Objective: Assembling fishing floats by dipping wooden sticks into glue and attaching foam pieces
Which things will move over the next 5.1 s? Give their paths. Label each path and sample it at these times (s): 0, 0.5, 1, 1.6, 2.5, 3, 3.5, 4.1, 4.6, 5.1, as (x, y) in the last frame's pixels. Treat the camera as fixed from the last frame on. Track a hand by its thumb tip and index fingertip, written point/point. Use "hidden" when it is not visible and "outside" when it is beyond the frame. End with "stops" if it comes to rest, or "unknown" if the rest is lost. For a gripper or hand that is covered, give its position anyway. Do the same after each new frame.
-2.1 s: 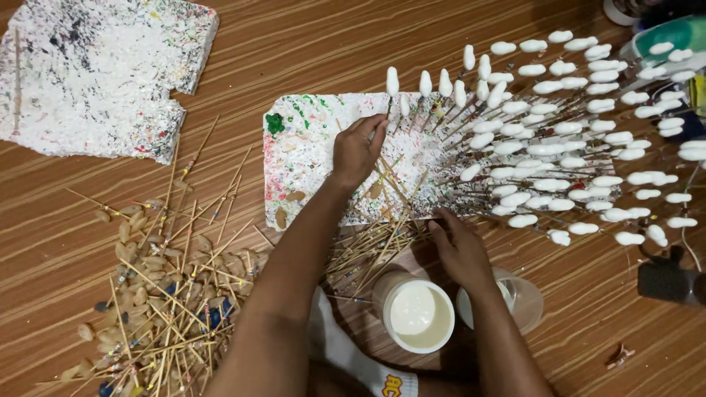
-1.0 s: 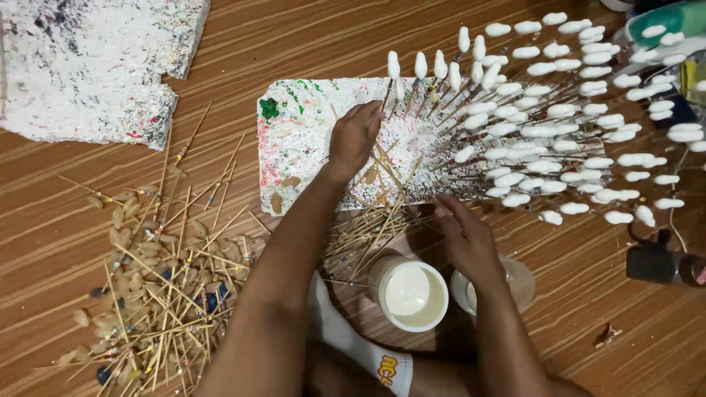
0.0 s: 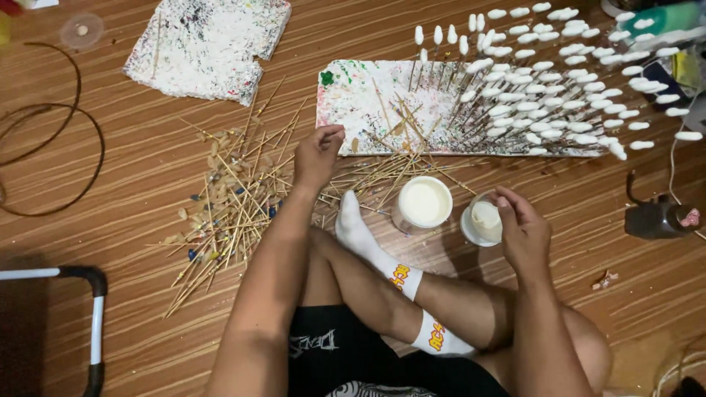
thin wooden stick with clip: hidden hidden hidden (399, 109) (527, 172) (504, 175) (494, 182) (496, 189) stops
small oval foam float body: (398, 129) (398, 129) (398, 129) (398, 129) hidden hidden (429, 140) (443, 170) stops
left hand: (343, 137)/(343, 128) (357, 145)/(361, 138) (388, 153)/(390, 143) (384, 131)/(386, 128) (422, 134)/(430, 118) (400, 144)/(403, 142) (421, 143)/(433, 129) (438, 174)/(445, 156) stops
right hand: (505, 203)/(499, 189) (492, 196)/(489, 184) (485, 189)/(482, 176) (486, 190)/(482, 180) (522, 170)/(517, 164) (499, 178)/(497, 170) (495, 188)/(492, 176) (497, 194)/(499, 181) (493, 192)/(499, 190) (496, 198)/(503, 198)

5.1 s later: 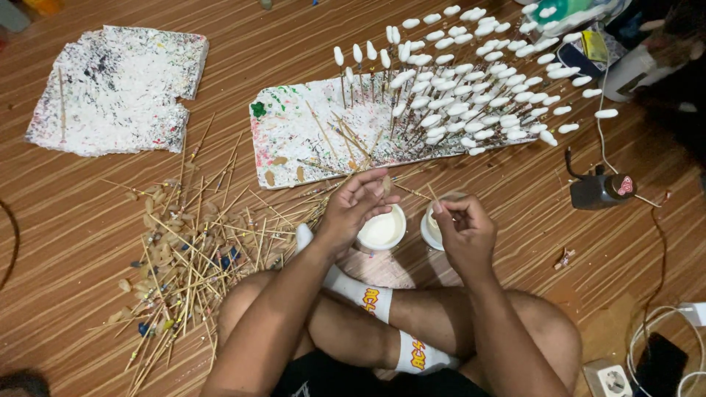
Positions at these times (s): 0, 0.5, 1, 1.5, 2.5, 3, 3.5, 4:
thin wooden stick with clip: (437, 201) (443, 200) hidden hidden (424, 186) (371, 164) (372, 195) (429, 261)
small oval foam float body: (386, 184) (381, 182) (297, 156) (304, 154) (320, 150) (324, 133) (397, 140) (414, 199)
left hand: (379, 191)/(383, 170) (383, 194)/(383, 170) (300, 160)/(296, 151) (311, 171)/(313, 167) (307, 175)/(310, 171) (318, 156)/(318, 148) (383, 174)/(387, 163) (399, 210)/(402, 188)
right hand: (440, 205)/(448, 203) (440, 205)/(433, 189) (431, 199)/(429, 181) (421, 193)/(417, 176) (419, 192)/(412, 174) (371, 164)/(368, 160) (394, 161)/(394, 154) (428, 214)/(421, 212)

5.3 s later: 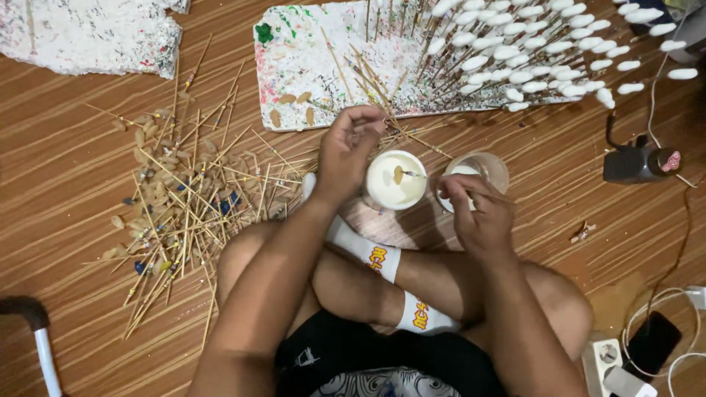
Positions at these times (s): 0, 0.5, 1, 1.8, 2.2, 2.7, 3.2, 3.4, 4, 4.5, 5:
thin wooden stick with clip: (455, 186) (436, 192) (438, 192) (446, 209) (449, 225) (435, 211) (456, 215) stops
small oval foam float body: (398, 174) (393, 181) (395, 185) (400, 172) (402, 166) (409, 173) (422, 173) (416, 176) (417, 178) (408, 177) (415, 175)
left hand: (381, 128)/(379, 113) (372, 118)/(372, 103) (375, 118)/(373, 104) (420, 189)/(430, 187) (418, 185)/(425, 184) (421, 203)/(426, 196) (361, 136)/(373, 136) (343, 124)/(356, 119) (343, 119)/(353, 113) stops
right hand: (450, 183)/(444, 186) (421, 180)/(417, 190) (421, 179)/(419, 193) (452, 205)/(446, 199) (473, 320)/(448, 224) (435, 219)/(437, 193) (447, 214)/(444, 199) (444, 215)/(438, 202) (442, 218)/(440, 201) (441, 214)/(435, 200) (443, 214)/(441, 200)

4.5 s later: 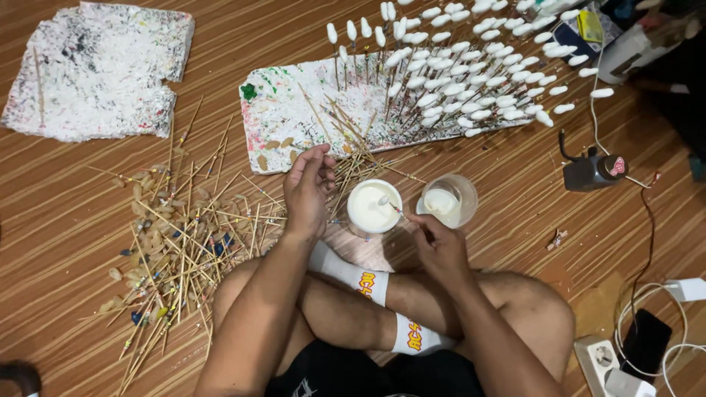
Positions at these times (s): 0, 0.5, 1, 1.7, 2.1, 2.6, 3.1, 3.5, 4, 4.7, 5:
thin wooden stick with clip: (421, 228) (424, 227) (419, 231) (443, 234) (452, 229) (473, 226) (430, 228) (439, 213) (460, 212) (450, 218) (460, 228)
small oval foam float body: (384, 201) (387, 197) (380, 200) (427, 210) (463, 189) (431, 195) (388, 206) (393, 189) (395, 187) (398, 195) (464, 189)
right hand: (417, 232)/(410, 219) (417, 230)/(413, 217) (412, 228)/(408, 219) (437, 235)/(437, 224) (459, 226)/(451, 217) (462, 223)/(462, 215) (420, 226)/(417, 220) (422, 212)/(421, 204) (444, 206)/(435, 206) (435, 216)/(433, 208) (466, 223)/(457, 212)

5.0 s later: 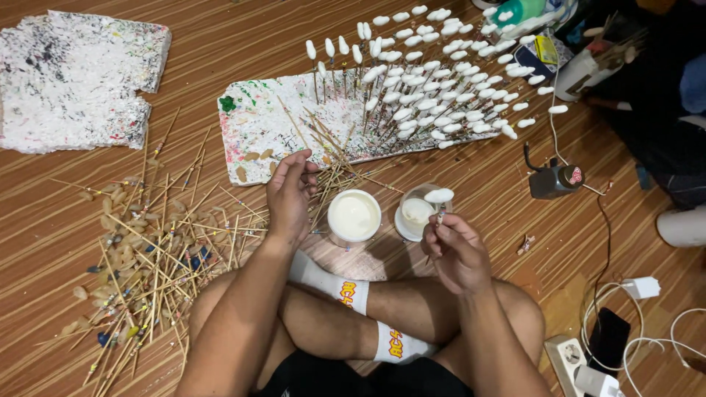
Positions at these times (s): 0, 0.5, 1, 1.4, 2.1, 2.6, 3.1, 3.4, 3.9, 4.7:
thin wooden stick with clip: (437, 234) (478, 225) (451, 226) (450, 227) (452, 228) (459, 225) stops
small oval foam float body: (439, 196) (425, 206) (416, 215) (416, 216) (418, 217) (427, 201) stops
left hand: (299, 158)/(308, 152) (295, 161)/(303, 154) (300, 163)/(308, 156) (302, 165)/(310, 157) (304, 166)/(312, 158) (306, 166)/(314, 160) (312, 167)/(319, 160) stops
right hand: (442, 229)/(433, 218) (452, 221)/(450, 216) (441, 222)/(440, 223) (437, 222)/(439, 225) (442, 224)/(441, 225) (451, 227)/(451, 217) (452, 224)/(449, 218) stops

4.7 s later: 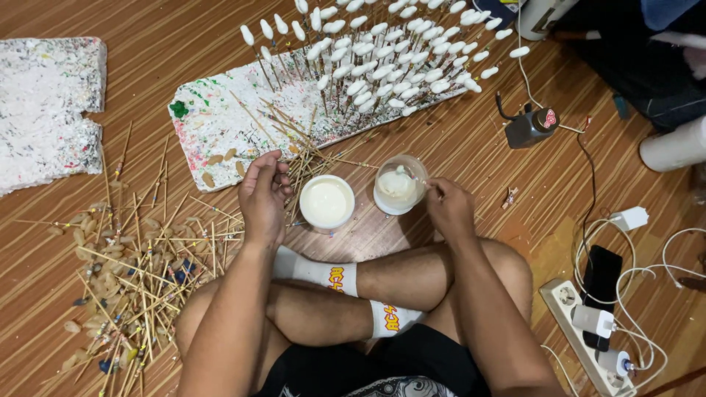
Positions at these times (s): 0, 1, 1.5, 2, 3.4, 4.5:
thin wooden stick with clip: (436, 191) (436, 195) (435, 188) (414, 181) (260, 81) (263, 82)
small oval foam float body: (400, 171) (421, 176) (450, 189) (447, 187) (255, 50) (256, 51)
left hand: (271, 162)/(278, 153) (286, 166)/(292, 158) (341, 186)/(343, 176) (405, 186)/(412, 175) (261, 85)/(261, 80) (264, 88)/(265, 83)
right hand: (430, 190)/(426, 185) (425, 193)/(427, 184) (432, 191)/(440, 186) (417, 184)/(426, 183) (334, 149)/(345, 142) (333, 149)/(346, 143)

